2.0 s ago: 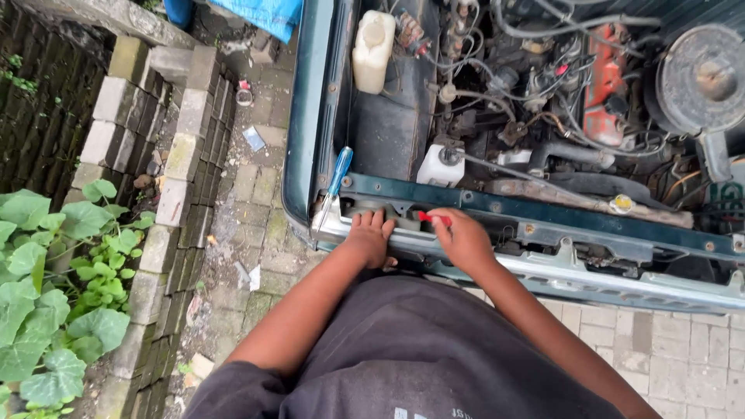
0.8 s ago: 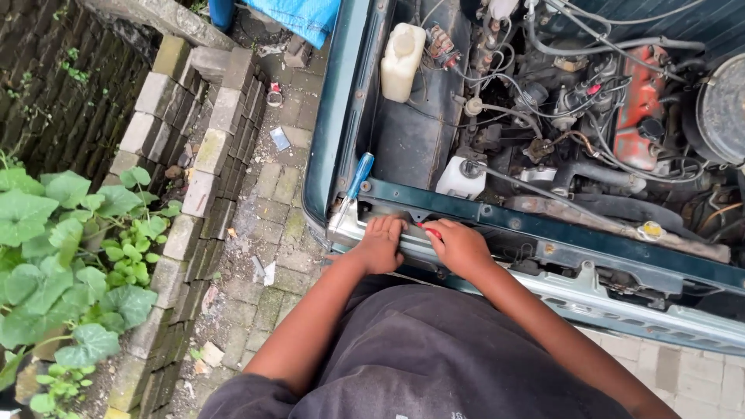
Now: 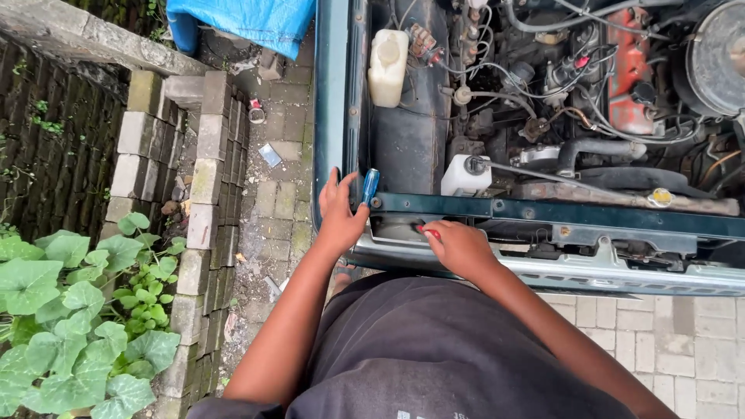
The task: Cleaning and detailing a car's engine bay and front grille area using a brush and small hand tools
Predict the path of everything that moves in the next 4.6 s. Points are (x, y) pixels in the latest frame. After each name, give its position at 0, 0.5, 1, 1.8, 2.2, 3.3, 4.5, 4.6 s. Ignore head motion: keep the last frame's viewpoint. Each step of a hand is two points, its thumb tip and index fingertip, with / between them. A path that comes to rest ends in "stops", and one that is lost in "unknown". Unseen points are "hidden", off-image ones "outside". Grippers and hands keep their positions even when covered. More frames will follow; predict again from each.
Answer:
small red-handled brush: (428, 230) (402, 231) (406, 231) (411, 211) (420, 209) (418, 217) (377, 227) (378, 223)
blue-handled metal wrench: (367, 199) (367, 199) (367, 199) (367, 199) (367, 199) (364, 204) (316, 230) (317, 230)
left hand: (364, 207)/(358, 176) (376, 189)/(342, 158) (370, 199)/(346, 160) (372, 205)/(353, 161) (372, 205)/(355, 163) (363, 190)/(354, 185) (307, 215)/(297, 213) (306, 217)/(297, 214)
right hand: (426, 237)/(420, 230) (406, 233)/(400, 229) (410, 236)/(406, 232) (430, 209)/(414, 210) (436, 204)/(416, 206) (444, 209)/(425, 211) (391, 221)/(377, 221) (391, 218)/(377, 218)

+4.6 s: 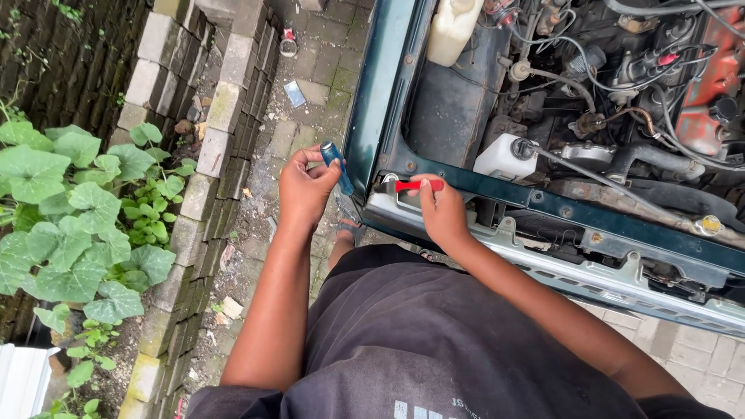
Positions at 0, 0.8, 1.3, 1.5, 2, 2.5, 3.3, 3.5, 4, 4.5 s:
small red-handled brush: (411, 186) (392, 200) (387, 213) (383, 217) (395, 238) (429, 242) (451, 241) stops
blue-handled metal wrench: (343, 180) (335, 182) (334, 182) (335, 184) (355, 181) (398, 143) (410, 143) stops
left hand: (339, 163)/(329, 159) (326, 165)/(316, 160) (323, 167)/(314, 160) (324, 168)/(314, 163) (358, 165)/(347, 150) (403, 144)/(396, 126) (414, 149)/(412, 127) (414, 152)/(415, 129) stops
right hand: (426, 185)/(411, 181) (402, 205)/(387, 196) (396, 216)/(382, 210) (387, 222)/(375, 215) (405, 233)/(393, 232) (442, 241)/(429, 236) (464, 242)/(450, 236) (464, 238)/(450, 233) stops

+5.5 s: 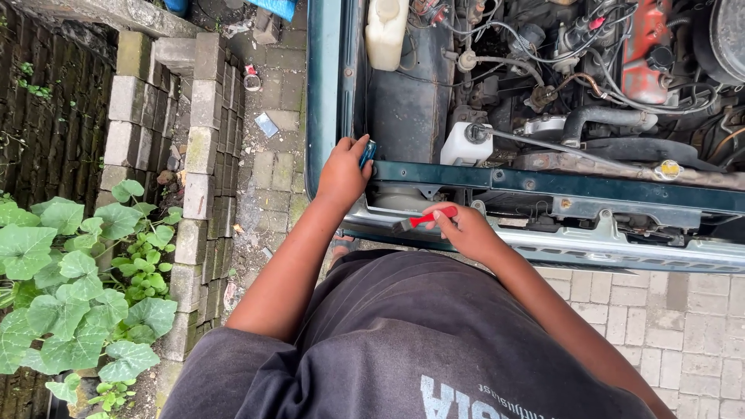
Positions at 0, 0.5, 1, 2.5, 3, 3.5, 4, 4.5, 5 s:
small red-handled brush: (424, 219) (458, 197) (459, 202) (566, 203) (563, 201) (538, 196) (526, 194) (521, 185) (500, 191)
blue-handled metal wrench: (365, 157) (357, 179) stops
left hand: (367, 162)/(365, 136) (407, 204)/(412, 192) (418, 241)/(414, 202) (423, 227)/(412, 205) (425, 230)/(415, 206) (420, 234)/(413, 207) stops
right hand: (440, 216)/(427, 213) (465, 196)/(456, 191) (462, 204)/(456, 197) (583, 212)/(559, 203) (580, 206)/(560, 196) (564, 200)/(539, 194) (543, 197)/(522, 191) (540, 191)/(518, 183) (522, 197)/(499, 189)

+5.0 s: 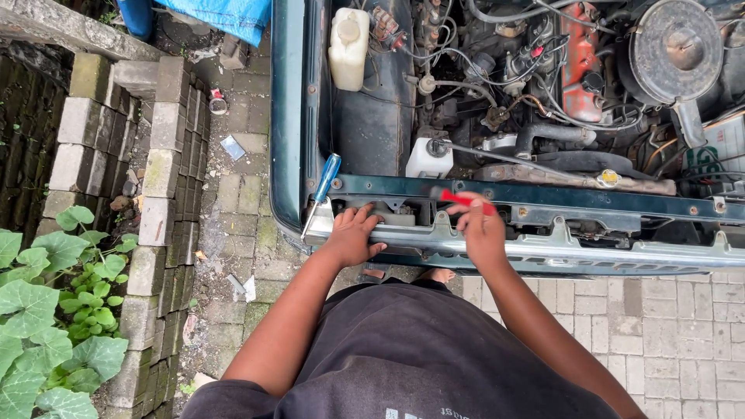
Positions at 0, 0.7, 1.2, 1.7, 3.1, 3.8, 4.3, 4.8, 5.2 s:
small red-handled brush: (459, 200) (478, 228) (474, 227) (477, 227) (512, 264) (452, 260) (451, 261) (466, 248) (476, 241)
left hand: (383, 247)/(379, 222) (398, 242)/(386, 216) (416, 252)/(403, 224) (415, 257)/(403, 224) stops
right hand: (480, 205)/(458, 198) (494, 233)/(476, 227) (481, 236)/(463, 229) (489, 233)/(469, 228) (520, 277)/(504, 261) (466, 267)/(451, 258) (469, 260)/(449, 255) (475, 255)/(463, 252) (479, 248)/(465, 241)

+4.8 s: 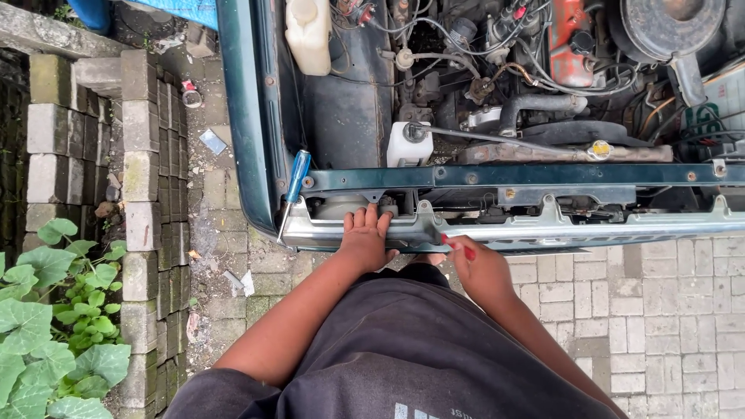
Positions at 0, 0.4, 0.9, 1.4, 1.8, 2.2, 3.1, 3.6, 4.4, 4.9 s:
small red-handled brush: (451, 241) (460, 234) (458, 224) (452, 230) (459, 231) (473, 218) (470, 209) (477, 208) (461, 212) (443, 206)
right hand: (460, 248)/(448, 245) (463, 242)/(449, 234) (469, 227)/(450, 223) (469, 230)/(447, 231) (473, 230)/(456, 230) (497, 211)/(472, 212) (471, 214)/(462, 204) (478, 212)/(470, 203) (463, 220)/(451, 208) (451, 212)/(436, 195)

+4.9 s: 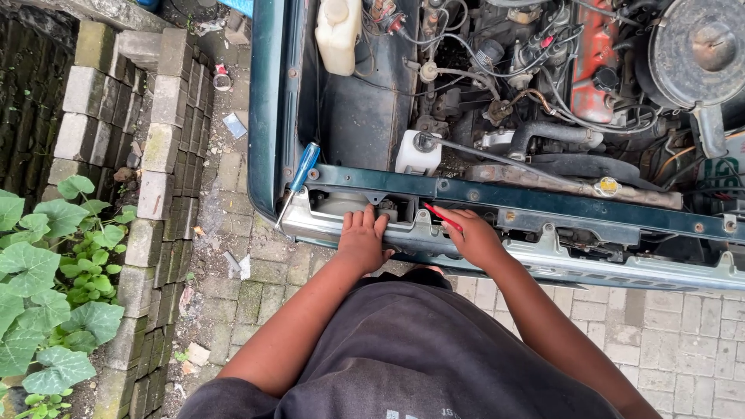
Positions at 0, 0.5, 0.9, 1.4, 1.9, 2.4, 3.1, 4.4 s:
small red-handled brush: (441, 216) (443, 216) (446, 212) (447, 217) (445, 219) (446, 221) (446, 217) (405, 208)
right hand: (448, 224)/(436, 205) (450, 219)/(439, 205) (454, 217)/(444, 205) (454, 216)/(444, 208) (449, 221)/(436, 208) (456, 223)/(442, 212) (455, 223)/(440, 211) (405, 209)/(411, 209)

